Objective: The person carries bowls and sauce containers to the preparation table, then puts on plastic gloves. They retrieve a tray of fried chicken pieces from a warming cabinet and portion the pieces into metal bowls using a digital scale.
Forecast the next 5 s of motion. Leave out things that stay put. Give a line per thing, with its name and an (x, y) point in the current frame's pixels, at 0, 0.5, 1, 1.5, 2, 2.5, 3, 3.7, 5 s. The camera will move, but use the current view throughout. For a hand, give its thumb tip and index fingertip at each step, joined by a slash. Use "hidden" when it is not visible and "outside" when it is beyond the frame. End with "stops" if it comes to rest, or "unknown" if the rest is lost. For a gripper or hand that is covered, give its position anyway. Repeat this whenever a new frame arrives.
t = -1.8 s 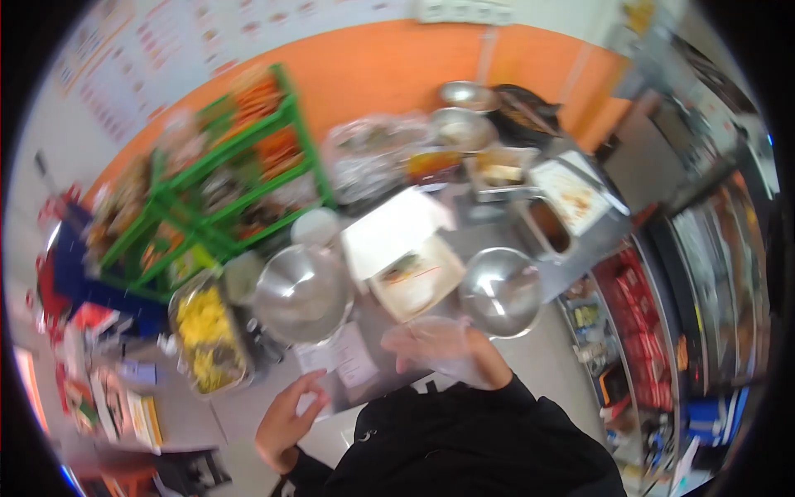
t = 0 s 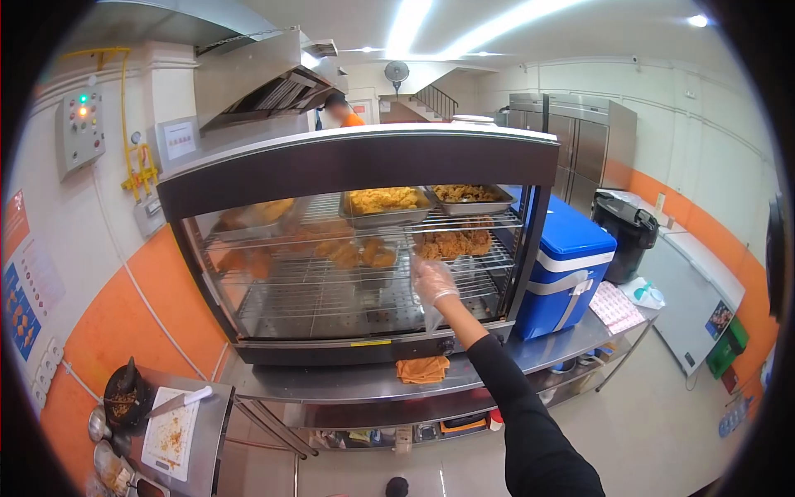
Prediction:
steel tray of fried chicken: (470, 198) (469, 201) (491, 248) (523, 327) outside hidden hidden hidden hidden

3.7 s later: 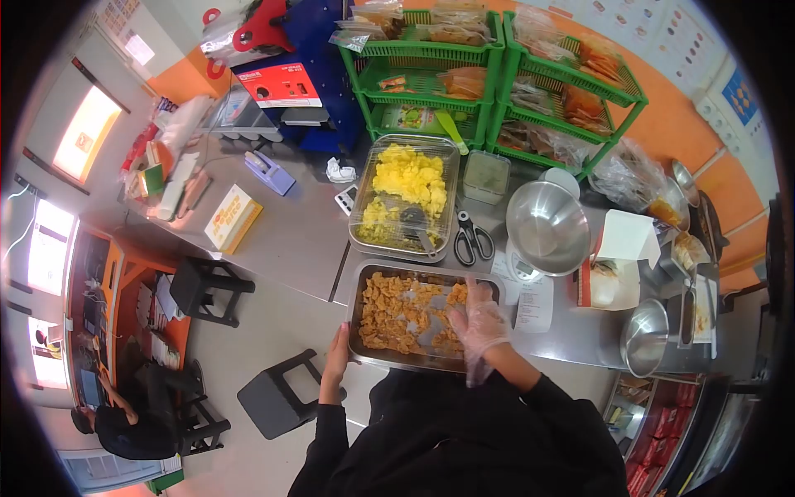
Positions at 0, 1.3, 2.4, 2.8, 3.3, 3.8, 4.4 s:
handful of fried chicken pieces: hidden hidden (440, 325) (553, 229) (528, 242) stops
right hand: (459, 312)/(476, 276) (397, 328)/(427, 304) (436, 311)/(443, 305) (542, 236)/(546, 228) (409, 308)/(426, 286) (412, 324)/(418, 313) (533, 234)/(548, 228)

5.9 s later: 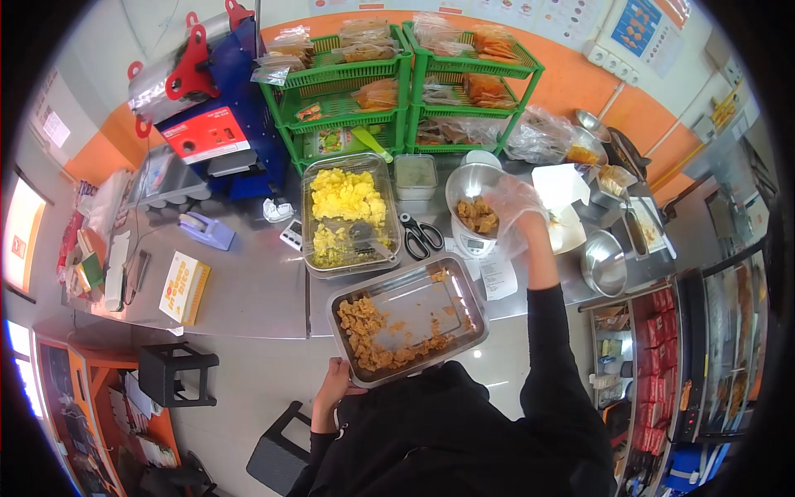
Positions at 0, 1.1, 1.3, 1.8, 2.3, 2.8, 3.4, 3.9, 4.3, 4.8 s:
right hand: (488, 194)/(498, 192) (445, 286)/(443, 283) (493, 212)/(501, 216) (511, 248)/(504, 248) (406, 341)/(409, 324) (386, 368)/(386, 348) (383, 332)/(382, 311) (413, 324)/(411, 310) (497, 218)/(500, 211) (510, 211)/(509, 209)

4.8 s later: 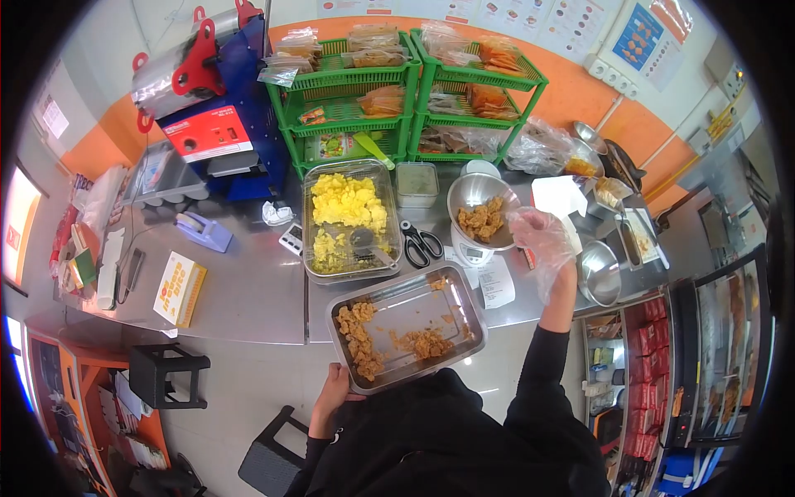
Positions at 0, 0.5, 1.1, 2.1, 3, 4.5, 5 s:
left hand: (345, 364)/(348, 366) (352, 364)/(347, 364) (357, 366)/(346, 361) (357, 365)/(348, 350) (334, 346)/(348, 349) (346, 352)/(347, 349) (345, 355)/(343, 358)
right hand: (514, 223)/(512, 220) (488, 268)/(487, 269) (400, 342)/(404, 322) (487, 220)/(488, 220) (365, 368)/(368, 356) (380, 342)/(386, 331) (410, 309)/(414, 306)

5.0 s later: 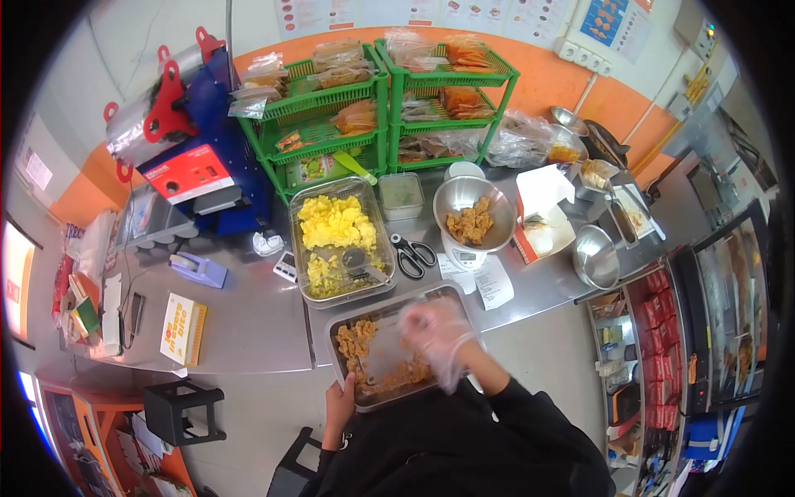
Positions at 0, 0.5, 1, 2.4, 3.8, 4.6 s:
steel mixing bowl: (473, 215) (473, 215) (473, 215) (242, 306) (239, 300) (239, 300)
steel mixing bowl: (595, 257) (595, 257) (595, 257) (595, 257) (637, 336) (616, 289)
steel tray of fried chicken: (401, 347) (415, 351) (508, 353) (609, 315) (701, 348) (680, 336)
left hand: (352, 375)/(351, 378) (347, 376)/(344, 378) (434, 280)/(426, 290) (235, 338)/(245, 338) (616, 332)/(637, 322) (591, 306)/(595, 275)
right hand: (409, 324)/(413, 320) (501, 289)/(508, 277) (556, 399)/(550, 394) (607, 377)/(597, 367) (686, 387)/(685, 386) (678, 377)/(675, 370)

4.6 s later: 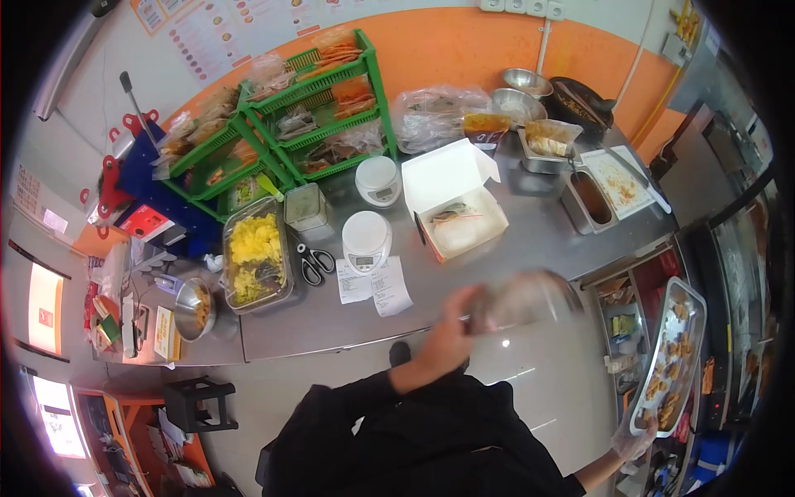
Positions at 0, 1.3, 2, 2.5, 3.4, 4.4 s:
steel mixing bowl: (522, 302) (349, 217) (357, 216) stops
steel tray of fried chicken: (668, 358) (536, 281) (401, 315) (314, 358) (303, 366) (293, 353)
left hand: (473, 325)/(469, 285) (326, 236)/(320, 235) (296, 301)/(311, 298) (247, 371)/(269, 372) (242, 384)/(239, 383) (368, 265)/(338, 258)
right hand: (653, 419)/(655, 406) (540, 359)/(563, 344) (501, 351)/(484, 349) (376, 353)/(375, 349) (346, 342)/(351, 333) (344, 352)/(340, 342)

